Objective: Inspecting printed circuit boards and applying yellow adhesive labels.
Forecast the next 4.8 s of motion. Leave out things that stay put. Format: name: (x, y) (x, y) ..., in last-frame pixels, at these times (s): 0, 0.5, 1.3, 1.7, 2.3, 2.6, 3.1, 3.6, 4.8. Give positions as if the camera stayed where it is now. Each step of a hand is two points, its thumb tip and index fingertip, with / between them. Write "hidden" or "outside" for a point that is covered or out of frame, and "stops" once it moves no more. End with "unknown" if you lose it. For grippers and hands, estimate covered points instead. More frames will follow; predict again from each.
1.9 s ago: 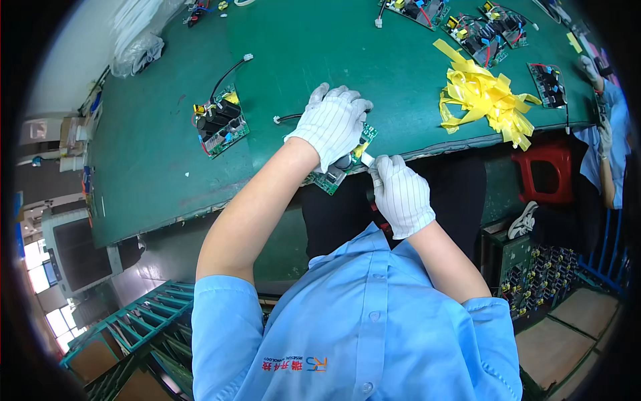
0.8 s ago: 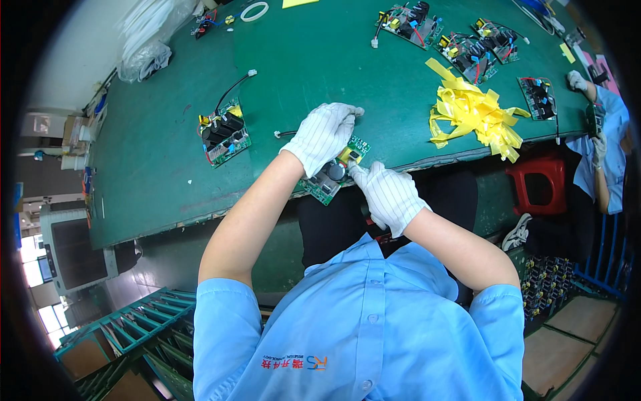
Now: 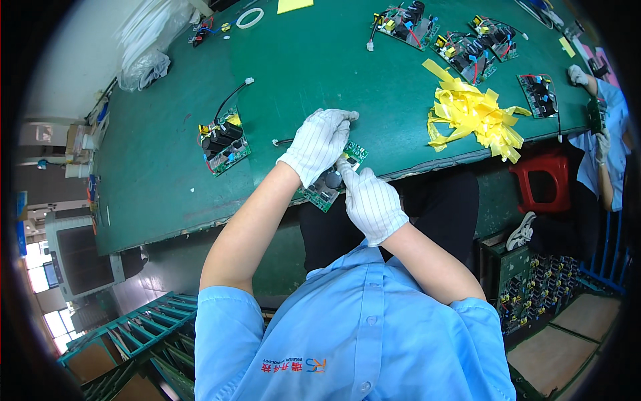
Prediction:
small flat metal blade: hidden hidden hidden (387, 183) hidden hidden hidden (486, 160) (470, 166)
strip of yellow tape: (348, 159) (340, 154) (332, 150) (372, 171) (478, 127) (484, 128) (478, 170) (471, 154) hidden
left hand: (343, 124)/(353, 115) (340, 112)/(349, 105) (313, 111)/(322, 93) (317, 110)/(321, 93) (329, 176)/(330, 161) (400, 178)/(408, 165) (461, 200)/(460, 173) (425, 141)/(441, 127) (331, 165)/(326, 134)
right hand: (351, 188)/(346, 164) (355, 174)/(344, 154) (353, 182)/(342, 161) (409, 203)/(393, 175) (485, 135)/(480, 120) (507, 136)/(478, 105) (481, 186)/(466, 152) (493, 187)/(480, 157) (473, 179)/(471, 164)

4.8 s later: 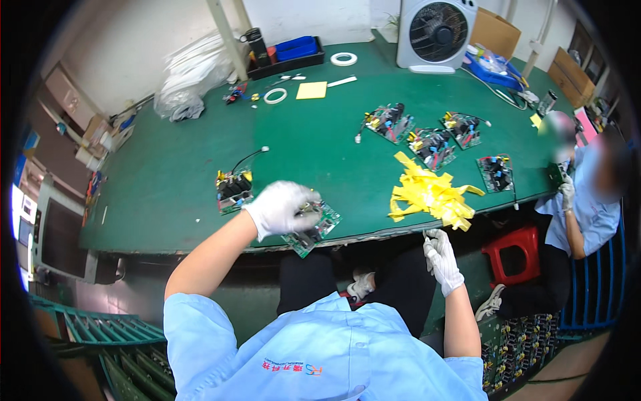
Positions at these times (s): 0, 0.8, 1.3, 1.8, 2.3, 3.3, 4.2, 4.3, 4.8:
green circuit board with black cable: (311, 225) (312, 230) (313, 231) (323, 238) (327, 239) (326, 239) (322, 239) (318, 241) (313, 235)
small flat metal blade: (426, 235) (398, 242) (351, 245) (340, 238) (340, 238) (341, 234) (337, 222) (340, 219) (334, 222)
small yellow tape piece: hidden (323, 213) (322, 224) (336, 232) (338, 229) hidden hidden hidden hidden
left hand: (313, 221)/(314, 199) (284, 190)/(326, 189) (291, 198)/(321, 199) (308, 205)/(321, 216) (309, 206)/(321, 218) (305, 205)/(320, 217) (307, 205)/(325, 217) (307, 207)/(324, 218) (301, 206)/(320, 212)
right hand: (426, 244)/(427, 233) (399, 254)/(400, 242) (356, 253)/(357, 246) (346, 248)/(348, 239) (348, 247)/(349, 239) (347, 243)/(341, 227) (341, 231)/(337, 213) (347, 227)/(346, 208) (343, 229)/(346, 211)

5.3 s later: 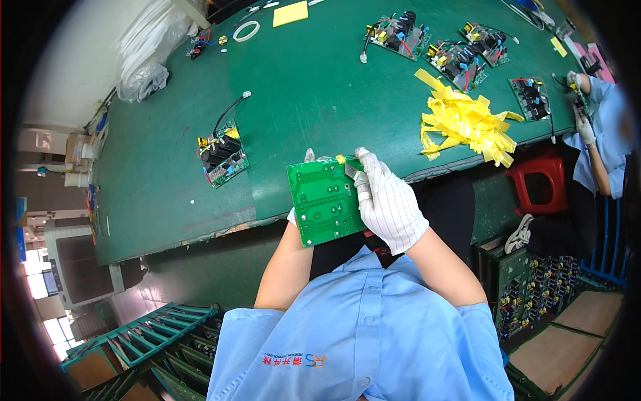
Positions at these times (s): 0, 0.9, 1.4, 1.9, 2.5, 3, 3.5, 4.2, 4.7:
green circuit board with black cable: (327, 202) (328, 200) (336, 203) (327, 196) (324, 186) (341, 150) (337, 155) stops
left hand: (307, 154)/(327, 160) (313, 161)/(332, 163) (317, 156)/(331, 164) (298, 154)/(318, 156) (294, 154)/(318, 158) (362, 119)/(338, 126) (258, 136)/(255, 126) (233, 148)/(225, 140) (214, 162)/(206, 148)
right hand: (363, 179)/(364, 149) (365, 185)/(356, 158) (375, 180)/(358, 162) (466, 147)/(468, 132) (464, 191)/(463, 178) (448, 195)/(446, 181) (439, 201)/(438, 187) (356, 185)/(362, 162) (339, 145)/(339, 128)

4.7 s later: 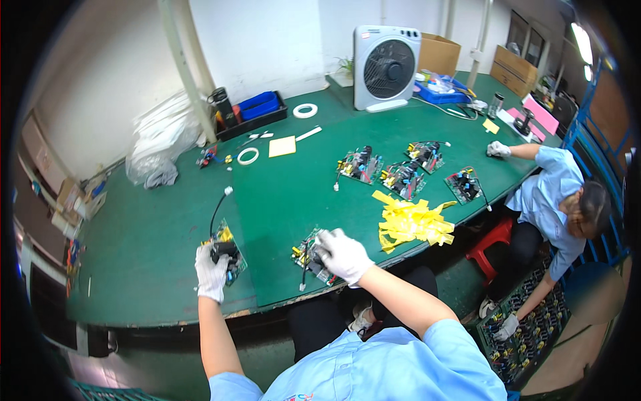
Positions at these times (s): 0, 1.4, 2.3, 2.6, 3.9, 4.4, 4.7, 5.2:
green circuit board with black cable: (319, 257) (322, 250) (331, 232) stops
green circuit board with black cable: (224, 255) (241, 269) (242, 269) (250, 266) (255, 259) (251, 260) stops
small flat metal blade: hidden hidden hidden (392, 305) (405, 301) stops
left hand: (223, 257)/(218, 245) (238, 262)/(231, 251) (240, 262)/(235, 253) (249, 260)/(248, 258) (252, 252)/(248, 251) (249, 253)/(247, 251) (251, 251)/(247, 250) (246, 251)/(241, 242)
right hand: (322, 249)/(322, 237) (313, 276)/(310, 263) (350, 280)/(354, 270) (397, 307)/(399, 303) (411, 303)/(412, 302) stops

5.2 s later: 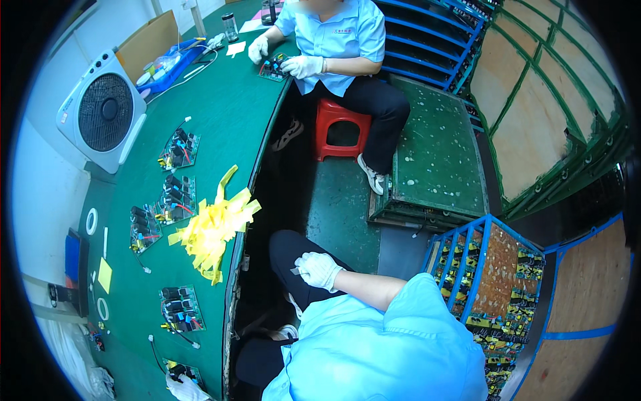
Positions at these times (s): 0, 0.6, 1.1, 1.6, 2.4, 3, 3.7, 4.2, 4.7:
green circuit board with black cable: (181, 309) (181, 309) (181, 309) (181, 309) (181, 309) (182, 304) (165, 166) (228, 139) (231, 137)
small flat metal blade: (295, 271) hidden hidden (216, 351) (218, 349) (191, 277) (175, 174) hidden hidden
left hand: (177, 374)/(169, 372) (185, 374)/(177, 370) (184, 376)/(174, 368) (177, 367)/(170, 368) (177, 370)/(180, 370) (177, 369)/(179, 370) (174, 370)/(177, 371) (174, 376)/(174, 377) (176, 376)/(179, 380)
right hand: (301, 268)/(303, 266) (305, 264)/(303, 260) (220, 316)/(210, 308) (223, 345)/(218, 340) (217, 345)/(207, 340) (183, 312)/(183, 307) (176, 178)/(178, 168) (227, 141)/(228, 137) (266, 207)/(269, 204)

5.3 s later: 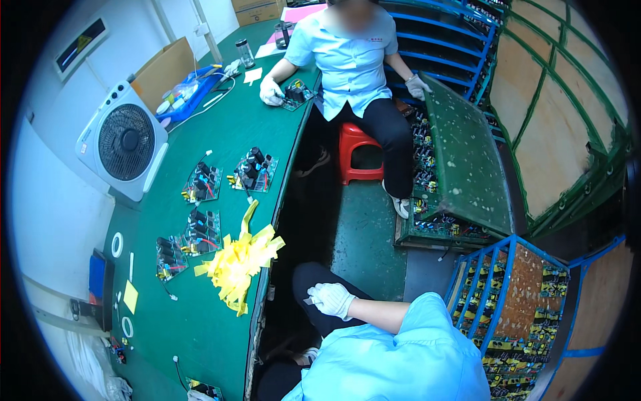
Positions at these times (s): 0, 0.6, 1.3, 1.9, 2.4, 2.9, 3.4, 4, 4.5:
green circuit board with black cable: (204, 390) (208, 395) (216, 360) (231, 356) (232, 358) (232, 358) (232, 358) (232, 358) (226, 359)
small flat metal blade: (309, 301) (309, 299) (279, 324) (245, 350) (245, 348) (245, 348) hidden hidden hidden
left hand: (192, 391)/(198, 394) (196, 388)/(195, 388) (221, 366)/(215, 353) (213, 347)/(207, 340) (214, 348)/(208, 339) (214, 348)/(207, 339) (213, 348)/(207, 339) (213, 350)/(206, 339) (209, 352)/(191, 341)
right hand: (315, 298)/(315, 295) (315, 295)/(316, 293) (308, 302)/(305, 287) (257, 348)/(245, 344) (256, 348)/(248, 343) (255, 347)/(238, 338) (254, 347)/(237, 340) (245, 349)/(234, 342) (239, 352)/(230, 345)

